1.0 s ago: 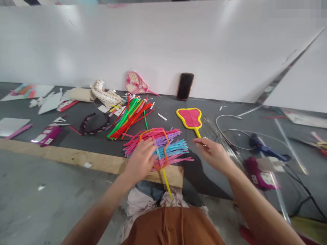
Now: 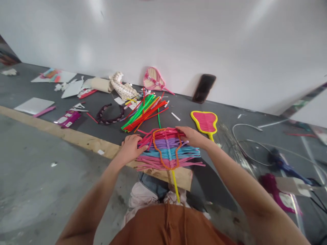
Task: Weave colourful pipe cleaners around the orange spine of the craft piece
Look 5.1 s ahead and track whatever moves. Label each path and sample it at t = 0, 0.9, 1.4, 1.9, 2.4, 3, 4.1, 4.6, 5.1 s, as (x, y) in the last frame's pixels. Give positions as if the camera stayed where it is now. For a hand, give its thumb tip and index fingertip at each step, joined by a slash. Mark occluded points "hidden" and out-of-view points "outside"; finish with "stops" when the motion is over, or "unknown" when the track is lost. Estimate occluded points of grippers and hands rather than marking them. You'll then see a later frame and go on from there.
multicoloured pipe cleaner fan with orange outline: (168, 148) (171, 147) (170, 148) (186, 147) (180, 159) stops
pink fan with yellow rim and handle: (205, 122) (205, 122) (205, 122) (205, 122) (205, 122) (205, 122) (206, 108) (199, 109) (200, 109)
left hand: (147, 146)/(143, 142) (146, 139)/(149, 128) (152, 167)/(154, 167) (173, 157)/(183, 158) (151, 160)/(146, 147) (182, 169)/(183, 157) stops
right hand: (180, 137)/(173, 129) (206, 141)/(198, 133) (172, 176)/(163, 169) (201, 187)/(186, 179) (176, 195)/(171, 190) (212, 184)/(202, 178) (218, 130)/(213, 127) (214, 134)/(209, 130) (214, 133)/(209, 130)

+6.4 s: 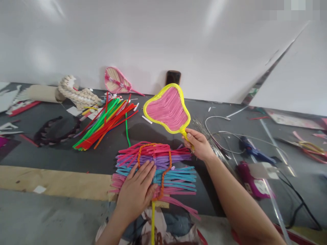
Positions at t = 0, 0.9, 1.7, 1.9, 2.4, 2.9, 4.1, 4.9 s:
pink fan with yellow rim and handle: (168, 109) (164, 114) (161, 113) (165, 109) (152, 122) stops
left hand: (155, 184)/(157, 166) (155, 184)/(157, 167) (155, 183)/(158, 166) (154, 184)/(159, 169) (151, 142)/(148, 130) (152, 140)/(151, 135) (138, 139)/(144, 139) (148, 139)/(149, 138)
right hand: (187, 134)/(183, 130) (183, 135)/(181, 128) (183, 135)/(181, 130) (185, 135)/(181, 129) (179, 146)/(171, 141) (177, 147)/(171, 141) (179, 145)/(173, 139) (177, 146)/(171, 141)

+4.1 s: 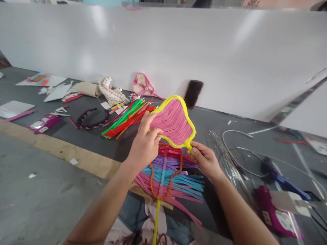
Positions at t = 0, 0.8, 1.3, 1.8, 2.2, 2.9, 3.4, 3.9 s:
pink fan with yellow rim and handle: (172, 122) (171, 124) (171, 123) (171, 124) (171, 124) (182, 114) (185, 132) (185, 132)
left hand: (157, 136)/(162, 136) (165, 137)/(166, 136) (165, 137)/(166, 138) (164, 135)/(165, 137) (164, 136)/(166, 137) (159, 141)/(165, 134) (131, 180)/(135, 174) (164, 150)/(167, 137)
right hand: (192, 149)/(187, 143) (191, 150)/(185, 144) (190, 150)/(185, 146) (190, 151)/(184, 146) (190, 150)/(185, 145) (198, 145)/(195, 140) (206, 144)/(199, 138) (202, 146)/(198, 142)

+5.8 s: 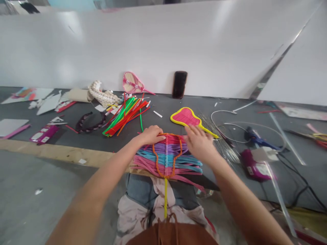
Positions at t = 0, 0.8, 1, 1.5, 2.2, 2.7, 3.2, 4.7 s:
multicoloured pipe cleaner fan with orange outline: (167, 155) (167, 169) (165, 168) (165, 165) (164, 166) (162, 160) (166, 153) (166, 153)
left hand: (164, 137)/(161, 137) (164, 156)/(163, 157) (164, 155)/(163, 157) (163, 151)/(161, 154) (161, 153)/(160, 157) (159, 143)/(159, 146) (165, 167)/(167, 150) (139, 180)/(144, 178)
right hand: (184, 136)/(183, 128) (185, 161)/(182, 160) (185, 160)/(180, 162) (180, 146)/(175, 148) (181, 148)/(172, 140) (182, 149)/(179, 152) (163, 158)/(152, 147) (170, 179)/(157, 172)

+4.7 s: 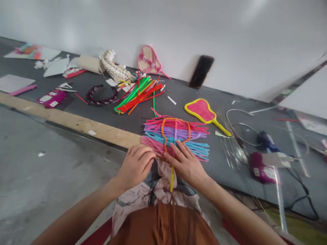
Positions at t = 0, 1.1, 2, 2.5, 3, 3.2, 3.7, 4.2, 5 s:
multicoloured pipe cleaner fan with orange outline: (175, 140) (178, 125) (176, 140) stops
bundle of red and green pipe cleaners: (138, 95) (138, 95) (138, 95) (138, 95) (138, 95) (138, 95) (138, 95) (138, 95) (150, 95)
left hand: (150, 158)/(154, 156) (171, 122)/(168, 118) unknown
right hand: (178, 163)/(166, 154) (202, 121)/(195, 122) (181, 161)/(173, 153) (171, 164)/(166, 149) (190, 157)/(177, 145) (177, 148)/(177, 131) (174, 150)/(181, 129) (188, 117)/(181, 115) (177, 92)/(172, 90)

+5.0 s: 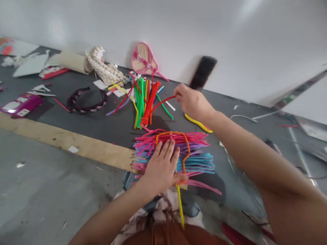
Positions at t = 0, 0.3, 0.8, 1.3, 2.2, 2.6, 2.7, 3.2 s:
bundle of red and green pipe cleaners: (146, 102) (146, 101) (149, 97) (149, 94) (148, 98) stops
single red pipe cleaner: (169, 99) (174, 118) (188, 117) (230, 107) (203, 130) (215, 131) (212, 130) (209, 130)
left hand: (186, 174)/(178, 147) (183, 167)/(179, 147) (150, 124)/(157, 122) (154, 135)/(162, 125) (170, 153)/(177, 144) (168, 141)/(168, 138) stops
right hand: (177, 100)/(170, 98) (179, 121)/(174, 117) (189, 116)/(185, 117) (228, 115)/(225, 112) (196, 130)/(188, 126) (191, 131)/(184, 129) (189, 131)/(183, 130) (185, 133)/(180, 132)

